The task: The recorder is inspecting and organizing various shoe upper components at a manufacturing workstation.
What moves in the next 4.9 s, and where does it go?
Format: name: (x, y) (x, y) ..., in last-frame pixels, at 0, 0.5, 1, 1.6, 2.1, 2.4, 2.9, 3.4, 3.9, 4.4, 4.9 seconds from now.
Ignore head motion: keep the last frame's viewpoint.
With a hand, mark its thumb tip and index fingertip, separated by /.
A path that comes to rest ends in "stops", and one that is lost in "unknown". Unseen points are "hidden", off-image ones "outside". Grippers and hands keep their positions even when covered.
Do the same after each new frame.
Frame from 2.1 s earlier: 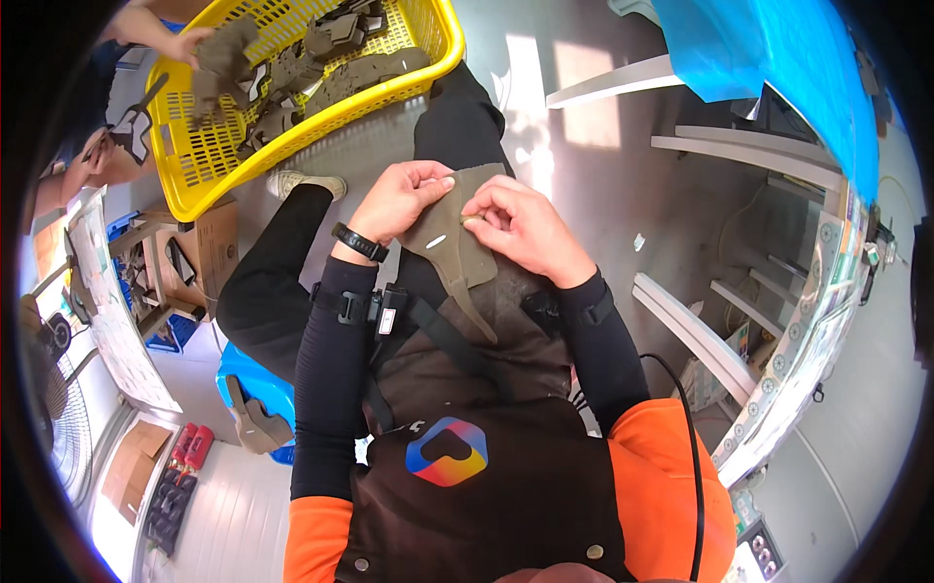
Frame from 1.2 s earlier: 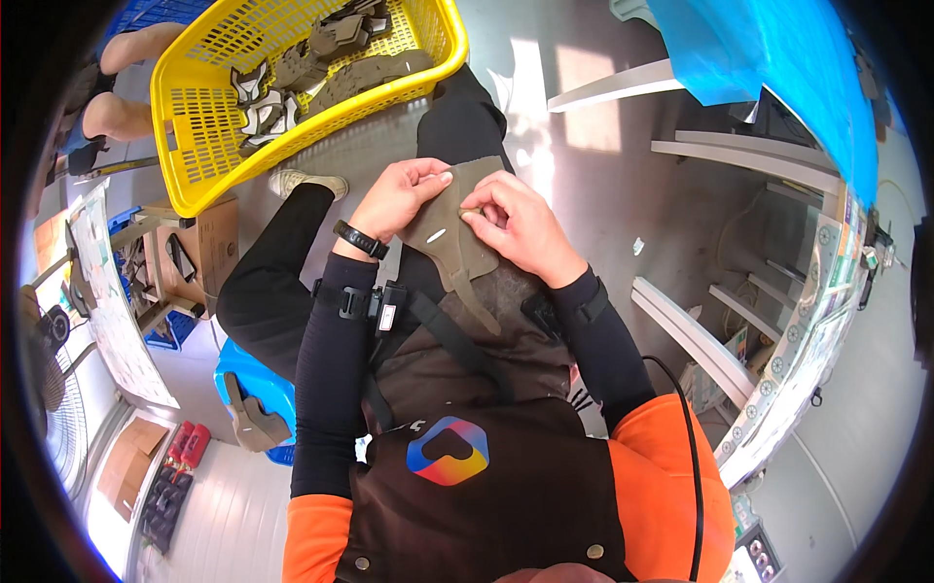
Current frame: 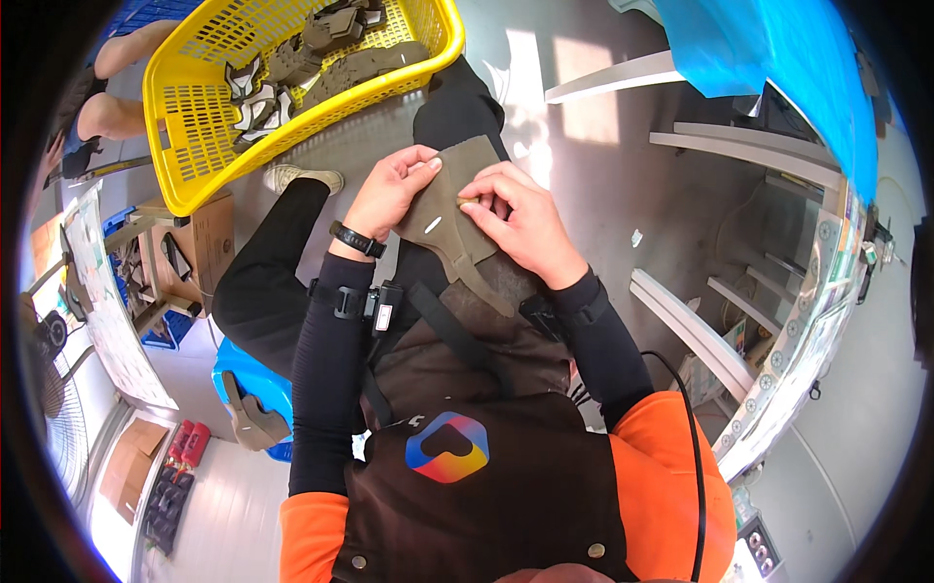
brown shoe upper with strap: (450, 219) (449, 217) (395, 202) (436, 183) (436, 180) (437, 180) (437, 178) (440, 177) (441, 175) (443, 174) (444, 166)
small brown rubber eraser: (463, 201) (488, 248) (578, 160) (451, 177) (452, 208) (454, 185) (454, 199) (455, 209) (456, 193) (450, 247) (462, 232)
left hand: (436, 161)/(445, 164) (436, 174)/(440, 164) (383, 209)/(392, 181) (425, 190)/(430, 176) (427, 196)/(434, 181) (432, 196)/(443, 186) (432, 195)/(448, 189) (436, 195)/(447, 189) (435, 191)/(448, 184) (440, 190)/(446, 192) (441, 183)/(448, 194)
right hand: (474, 207)/(471, 195) (504, 242)/(501, 231) (573, 174)/(580, 162) (459, 182)/(462, 171) (459, 216)/(461, 204) (459, 192)/(462, 181) (462, 203)/(462, 192) (462, 214)/(463, 203) (462, 200)/(466, 187) (459, 247)/(456, 237) (470, 236)/(471, 224)

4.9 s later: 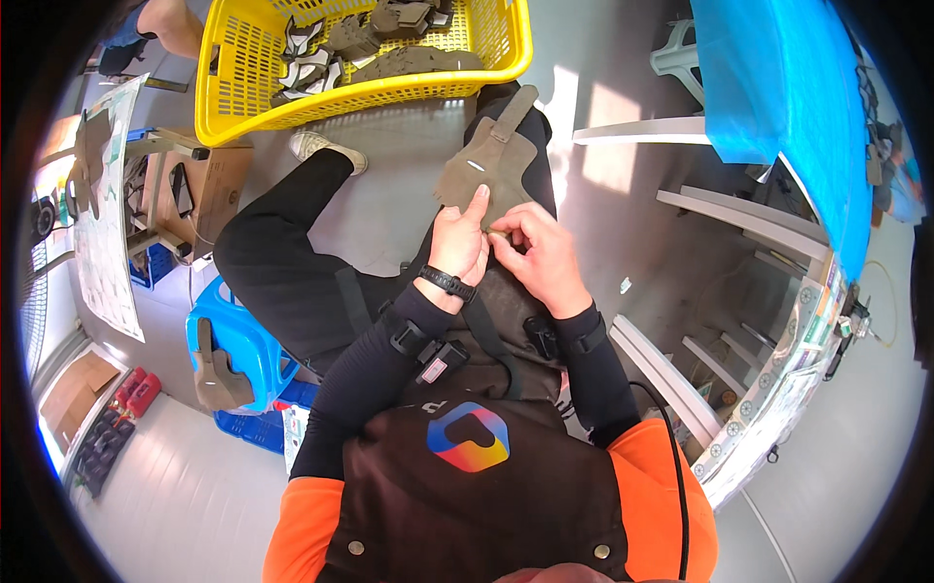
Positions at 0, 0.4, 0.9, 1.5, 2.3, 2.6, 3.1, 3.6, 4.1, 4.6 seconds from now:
brown shoe upper with strap: (489, 169) (493, 166) (443, 171) (231, 378) hidden hidden hidden hidden (219, 383) (219, 383)
brown shoe upper with strap: hidden hidden hidden hidden (435, 48) (447, 67) (446, 59) (494, 204) (484, 218) (474, 210)
small brown rubber eraser: (492, 233) (497, 221) hidden hidden (506, 158) (508, 165) (505, 161) (510, 194) (500, 214) (494, 201)
left hand: (482, 184)/(485, 196) (487, 185)/(489, 191) (406, 179)/(411, 162) (215, 400)/(219, 398) (386, 67)/(378, 58) (420, 86)/(416, 65) (440, 60)/(422, 62) (499, 142)/(499, 90) (485, 171)/(473, 168) (431, 228)/(445, 263)
right hand: (498, 238)/(502, 227) (504, 229)/(510, 219) (581, 159)/(582, 151) (509, 135)/(510, 132) (507, 162)/(512, 155) (512, 176)/(519, 164) (508, 173)/(518, 157) (515, 200)/(512, 194) (503, 219)/(502, 213) (496, 207)/(497, 195)

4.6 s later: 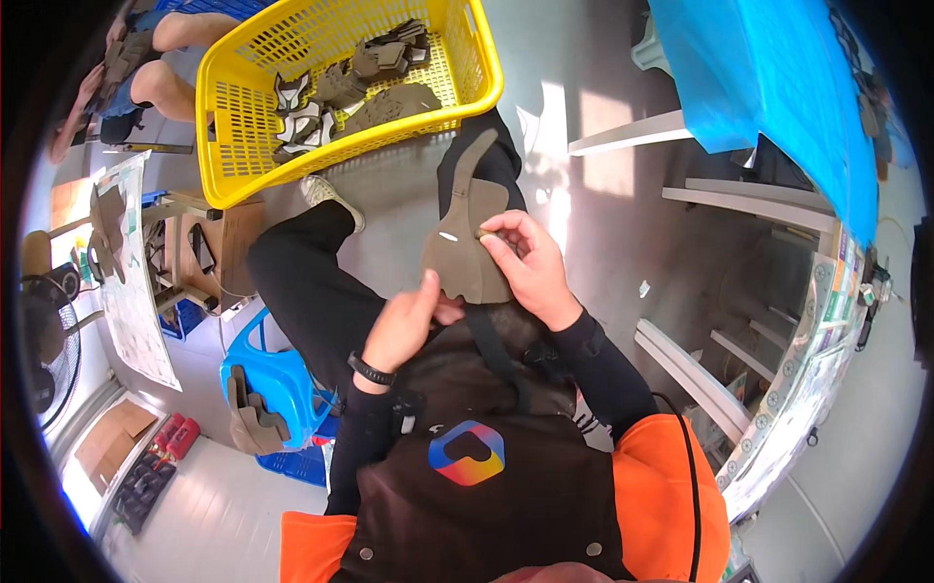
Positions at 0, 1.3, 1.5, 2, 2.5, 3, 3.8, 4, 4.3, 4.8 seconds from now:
brown shoe upper with strap: (466, 245) (462, 212) (463, 211) (465, 208) (467, 210) (468, 205) stops
small brown rubber eraser: (483, 233) (473, 247) (478, 231) (476, 246) (474, 272) (490, 244) (492, 240) (491, 250) (481, 271) (478, 274)
left hand: (429, 267)/(449, 297) (443, 219)/(446, 209) (452, 223)/(459, 211) (457, 224)/(464, 215) (459, 225)/(462, 216) (469, 229)/(477, 236) (475, 226)/(464, 249) (478, 229)/(457, 265) stops
right hand: (486, 239)/(485, 227) (481, 250)/(484, 240) (483, 239)/(485, 228) (484, 251)/(487, 240) (482, 272)/(483, 263) (492, 255)/(496, 244) (497, 249)/(500, 239) (498, 253)/(503, 243) (490, 273)/(493, 264) (489, 277)/(489, 268)

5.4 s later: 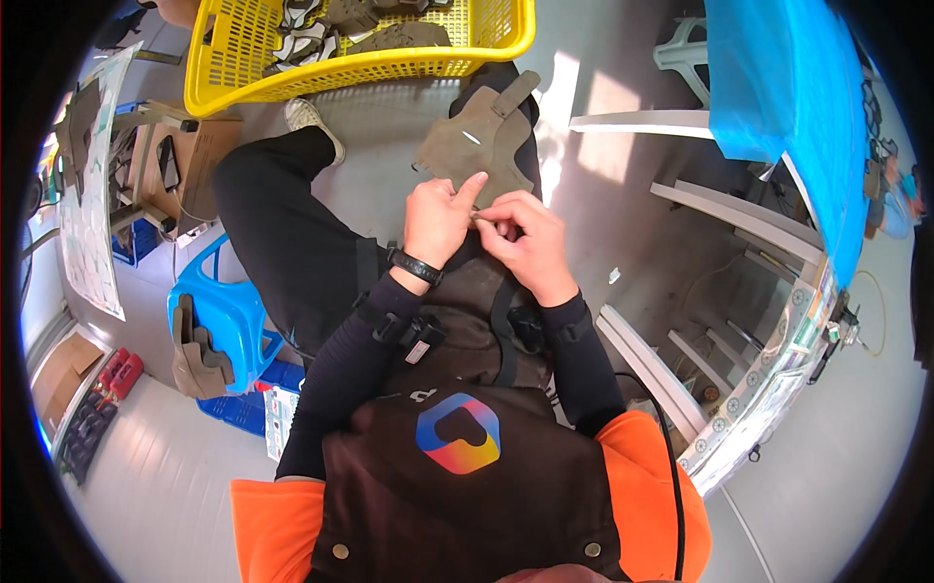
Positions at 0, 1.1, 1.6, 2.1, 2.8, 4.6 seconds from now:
brown shoe upper with strap: (479, 143) (478, 144) (478, 143) (480, 143) (484, 143) (484, 207)
small brown rubber eraser: (476, 216) (477, 214) (475, 212) (479, 209) (498, 199) (537, 157)
left hand: (482, 180)/(453, 207) (480, 178)/(451, 208) (480, 175)/(452, 209) (481, 178)/(454, 209) (491, 175)/(463, 209) (493, 173)/(487, 170)
right hand: (487, 223)/(493, 214) (487, 220)/(492, 211) (486, 219)/(490, 211) (487, 216)/(492, 210) (498, 208)/(504, 203) (538, 164)/(538, 156)

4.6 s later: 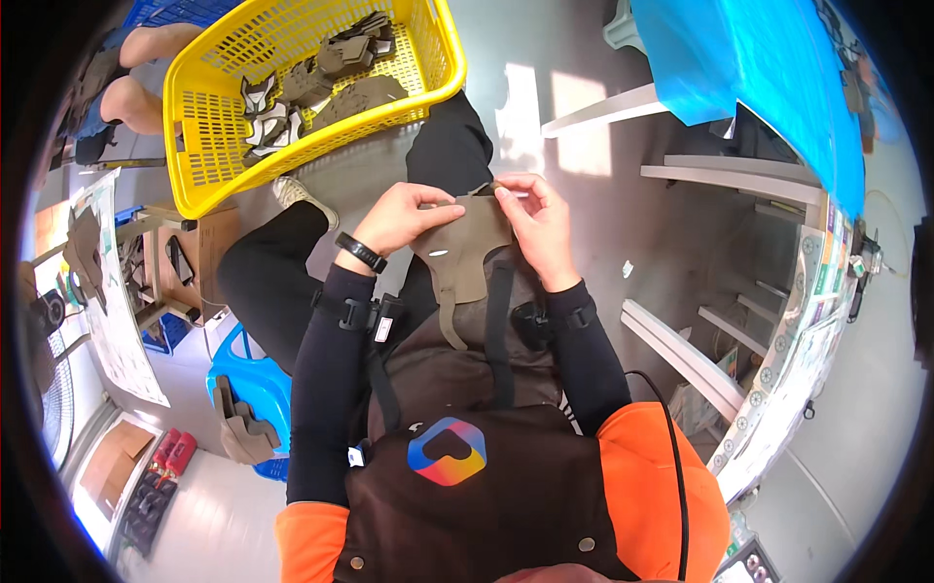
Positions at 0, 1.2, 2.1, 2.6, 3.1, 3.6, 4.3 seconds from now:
small brown rubber eraser: (496, 187) (505, 159) (465, 202) (464, 226) (462, 225) (460, 247) (461, 269)
right hand: (498, 193)/(498, 185) (508, 165)/(511, 156) (472, 210)/(475, 202) (470, 229)/(474, 220) (469, 229)/(472, 222) (466, 252)/(469, 242) (469, 272)/(469, 263)

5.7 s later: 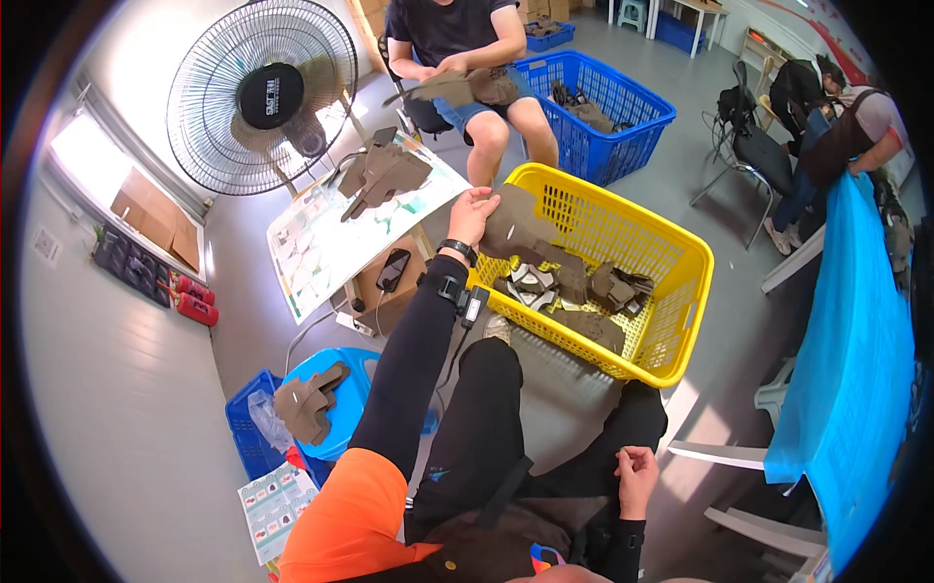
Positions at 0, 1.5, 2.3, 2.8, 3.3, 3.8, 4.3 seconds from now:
brown shoe upper with strap: (511, 222) (520, 135) hidden hidden hidden hidden hidden
brown shoe upper piece: (588, 328) (588, 328) (588, 328) (588, 328) (588, 328) (598, 334) (580, 361)
left hand: (496, 197)/(489, 187) (487, 206)/(471, 200) (526, 280)/(527, 278) (541, 330)/(536, 328) (575, 303)/(566, 304) (579, 344)/(573, 339) (567, 357)/(560, 351)
right hand: (621, 449)/(625, 449) (618, 445)/(622, 444) (620, 444)/(623, 444) (634, 449)/(637, 450) (637, 462)/(640, 461) (638, 457)/(641, 457) (639, 449)/(641, 452)

